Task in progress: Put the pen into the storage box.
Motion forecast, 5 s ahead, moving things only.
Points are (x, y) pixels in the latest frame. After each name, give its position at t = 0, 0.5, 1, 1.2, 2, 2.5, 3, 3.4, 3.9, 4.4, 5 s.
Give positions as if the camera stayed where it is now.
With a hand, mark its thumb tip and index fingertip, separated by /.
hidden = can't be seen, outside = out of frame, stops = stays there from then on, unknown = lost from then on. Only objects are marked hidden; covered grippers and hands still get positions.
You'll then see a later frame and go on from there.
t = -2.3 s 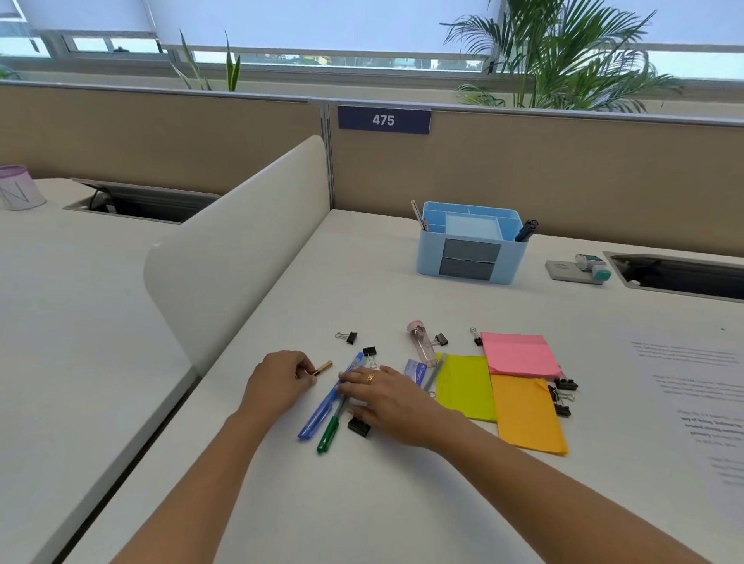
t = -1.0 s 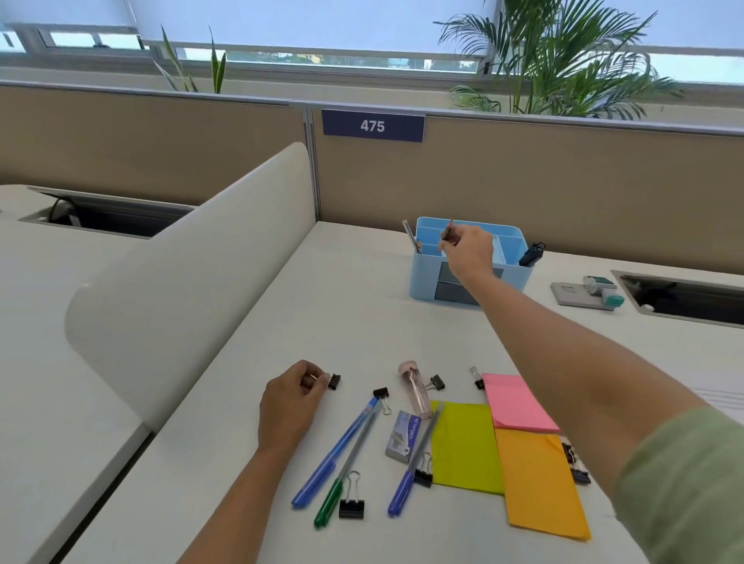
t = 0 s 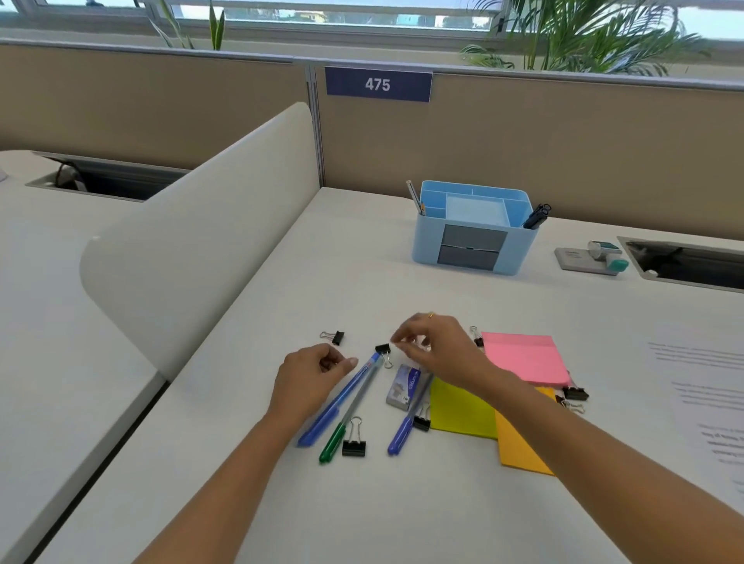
green pen: (350, 413) (342, 425) (358, 394) (349, 343) (325, 328) (339, 331) (348, 338) (355, 328) (434, 200) (445, 155) (432, 183)
dark blue capped pen: (408, 419) (408, 435) (396, 405) (383, 344) (332, 330) (348, 330) (355, 334) (363, 326) (443, 195) (451, 150) (425, 196)
light blue pen: (339, 400) (344, 397) (337, 414) (337, 414) (337, 414) (360, 361) (365, 350) (373, 336) (449, 200) (458, 154) (431, 195)
left hand: (351, 355)/(347, 362) (339, 421)/(371, 420) (351, 393)/(358, 386) (345, 353)/(351, 343) (337, 337)/(338, 323) (348, 341)/(351, 327) (358, 345)/(365, 334) (361, 338)/(373, 330) (423, 230)/(416, 220) (440, 252)/(423, 207) (438, 265)/(421, 224)
right hand: (399, 343)/(391, 343) (411, 436)/(397, 428) (394, 398)/(383, 388) (382, 346)/(373, 333) (334, 399)/(347, 376) (374, 351)/(375, 334) (363, 322)/(362, 306) (354, 330)/(353, 299) (433, 187)/(433, 166) (446, 144)/(454, 130) (429, 203)/(436, 181)

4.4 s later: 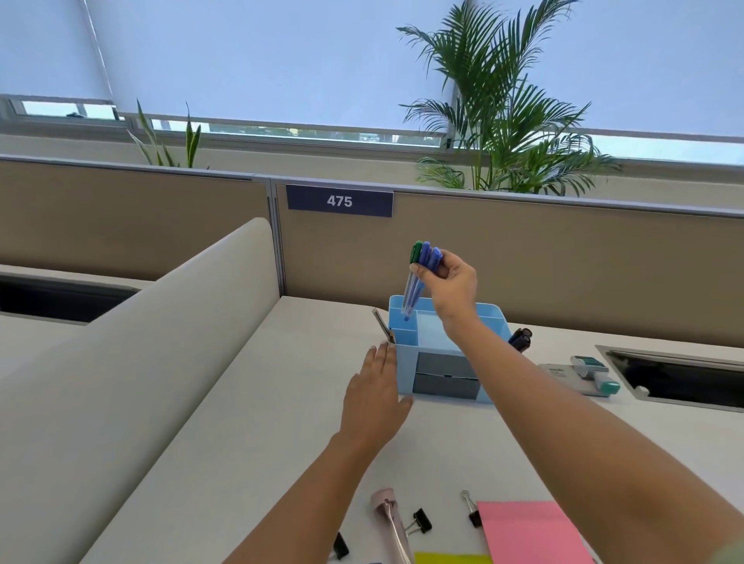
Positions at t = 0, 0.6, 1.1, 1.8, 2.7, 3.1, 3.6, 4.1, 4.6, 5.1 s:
green pen: (412, 277) (402, 301) stops
dark blue capped pen: (418, 277) (393, 320) stops
light blue pen: (425, 279) (399, 318) stops
eraser in blue and white sleeve: outside outside outside outside outside (401, 460) (405, 269) (393, 270) (408, 301) hidden
clear pink tube: (392, 527) (392, 527) (392, 527) (392, 527) (410, 517) (453, 475) (466, 299) (443, 288) hidden hidden
left hand: (414, 387)/(392, 333) (414, 402)/(390, 350) (366, 432)/(355, 408) (361, 563)/(356, 525) outside/(378, 559) (402, 458)/(402, 436) (399, 263)/(398, 255) (386, 268)/(385, 261) (401, 291)/(402, 286) (390, 287)/(389, 287)
right hand: (412, 269)/(420, 253) (398, 327)/(404, 300) (416, 379)/(414, 358) (395, 525)/(405, 523) (406, 539)/(393, 479) (434, 459)/(445, 426) (465, 296)/(469, 277) (443, 288)/(443, 279) (435, 298)/(436, 302) (441, 297)/(436, 299)

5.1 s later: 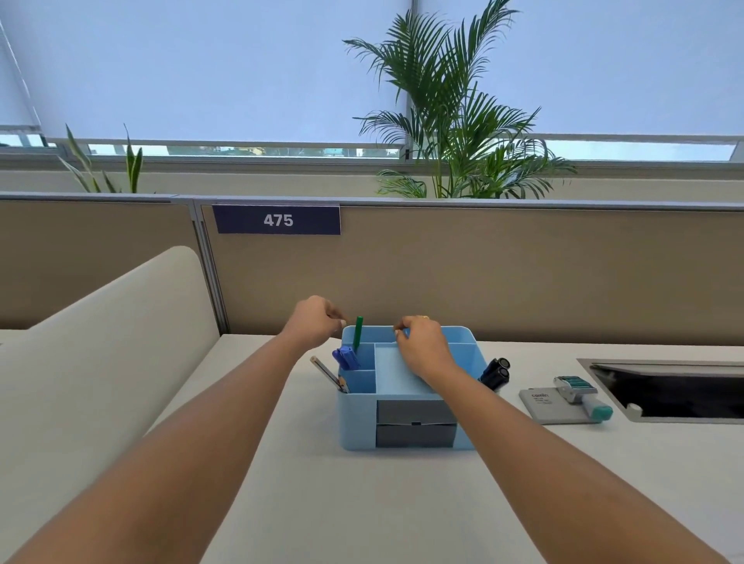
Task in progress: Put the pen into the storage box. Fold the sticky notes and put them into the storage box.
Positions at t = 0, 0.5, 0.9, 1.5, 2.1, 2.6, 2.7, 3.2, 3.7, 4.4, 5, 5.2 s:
left hand: (342, 318)/(343, 317) (291, 390)/(299, 387) outside outside outside outside outside outside outside outside outside outside
right hand: (403, 324)/(397, 327) (390, 375)/(384, 366) outside outside outside outside outside outside outside outside outside outside

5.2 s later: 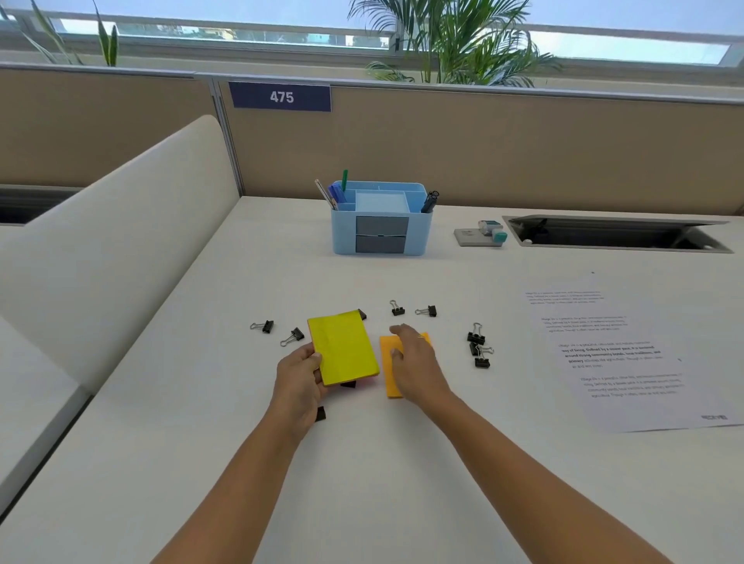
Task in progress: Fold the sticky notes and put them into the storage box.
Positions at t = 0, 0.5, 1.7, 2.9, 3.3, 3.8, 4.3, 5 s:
pink sticky notes: (344, 350) (336, 352) hidden (411, 334) (407, 334) hidden hidden hidden
yellow-green sticky notes: (343, 347) (334, 349) (364, 350) hidden hidden hidden hidden hidden
orange sticky notes: (405, 364) (401, 362) (365, 345) (410, 336) (407, 336) (391, 321) (397, 200) (400, 165)
left hand: (318, 356)/(327, 342) (309, 358)/(318, 344) (336, 347)/(346, 340) (379, 335)/(393, 326) (380, 336)/(391, 327) (368, 314)/(370, 307) (367, 210)/(363, 203) (393, 220)/(378, 196)
right hand: (397, 346)/(394, 323) (406, 349)/(426, 332) (394, 349)/(380, 357) (414, 343)/(418, 313) (410, 345)/(413, 315) (407, 301)/(405, 291) (419, 188)/(414, 180) (417, 156)/(413, 150)

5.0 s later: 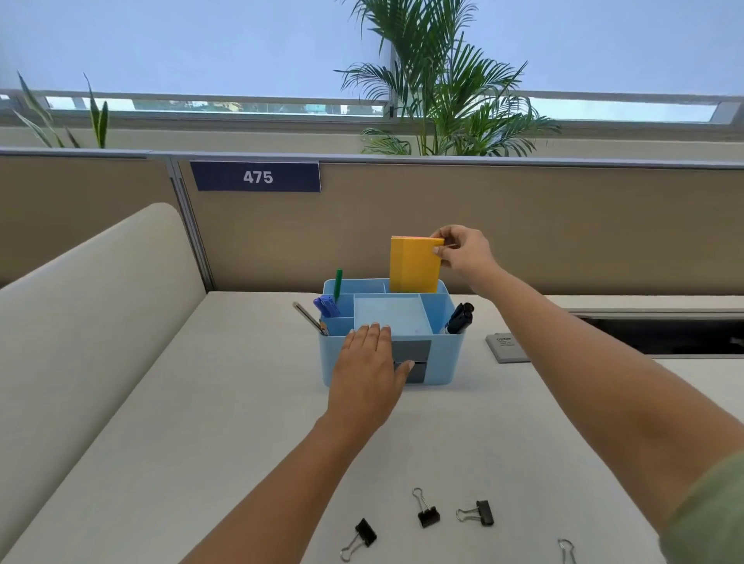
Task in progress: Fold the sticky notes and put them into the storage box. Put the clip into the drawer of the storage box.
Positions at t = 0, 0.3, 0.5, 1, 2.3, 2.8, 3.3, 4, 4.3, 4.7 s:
orange sticky notes: (415, 265) (408, 281) (408, 284) (410, 286) (414, 291) stops
grey storage box drawer: (412, 351) (412, 351) (412, 351) (412, 351) (412, 351) (412, 351) (392, 355) (395, 378) (395, 384) (395, 384)
left hand: (411, 350)/(386, 311) (416, 354)/(387, 310) (416, 353)/(387, 308) (407, 384)/(378, 346) (362, 379)/(348, 327) (330, 461)/(322, 421) (350, 379)/(346, 328) (345, 383)/(342, 333) (306, 444)/(311, 414) outside/(170, 547)
right hand: (435, 248)/(429, 241) (427, 272)/(421, 269) (425, 271)/(422, 271) (422, 275)/(422, 275) (450, 376)/(444, 386) (399, 444)/(391, 439) (400, 349)/(384, 358) (421, 385)/(381, 390) (397, 441)/(384, 441) outside

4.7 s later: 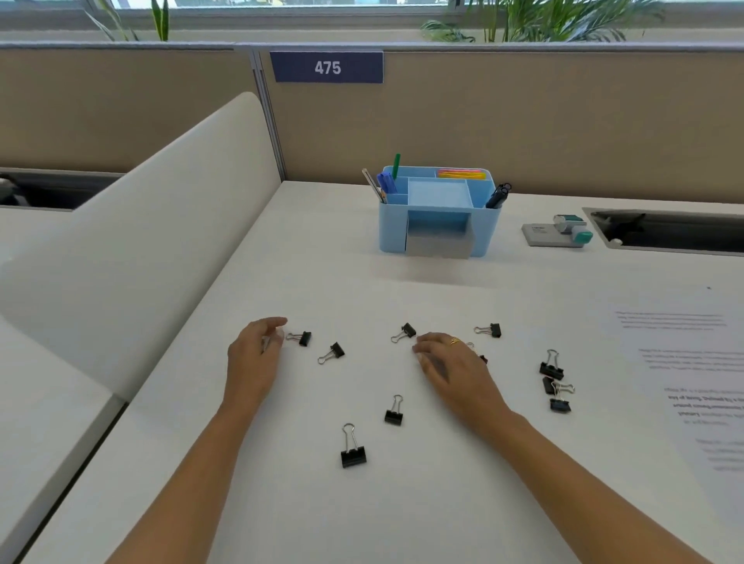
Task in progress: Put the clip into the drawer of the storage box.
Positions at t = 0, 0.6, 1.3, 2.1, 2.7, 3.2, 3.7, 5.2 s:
grey storage box drawer: (438, 242) (438, 242) (438, 242) (438, 242) (438, 242) (438, 242) (438, 242) (426, 221)
large black binder clip: (352, 455) (352, 455) (340, 426) (344, 421) (337, 354) (415, 221) (436, 235) hidden
large black binder clip: (551, 369) (551, 369) (551, 369) (519, 390) (484, 344) (463, 231) (453, 237) hidden
left hand: (278, 329)/(285, 319) (313, 384)/(314, 372) (347, 448)/(353, 435) (340, 444)/(341, 437) (332, 349)/(343, 348) (418, 219)/(415, 210) (409, 200)/(411, 195) (422, 262)/(400, 195)
right hand: (423, 351)/(413, 346) (388, 429)/(384, 390) (468, 425)/(479, 384) (521, 389)/(517, 388) (489, 329)/(480, 338) (462, 229)/(464, 220) (467, 212)/(463, 205) (437, 214)/(442, 196)

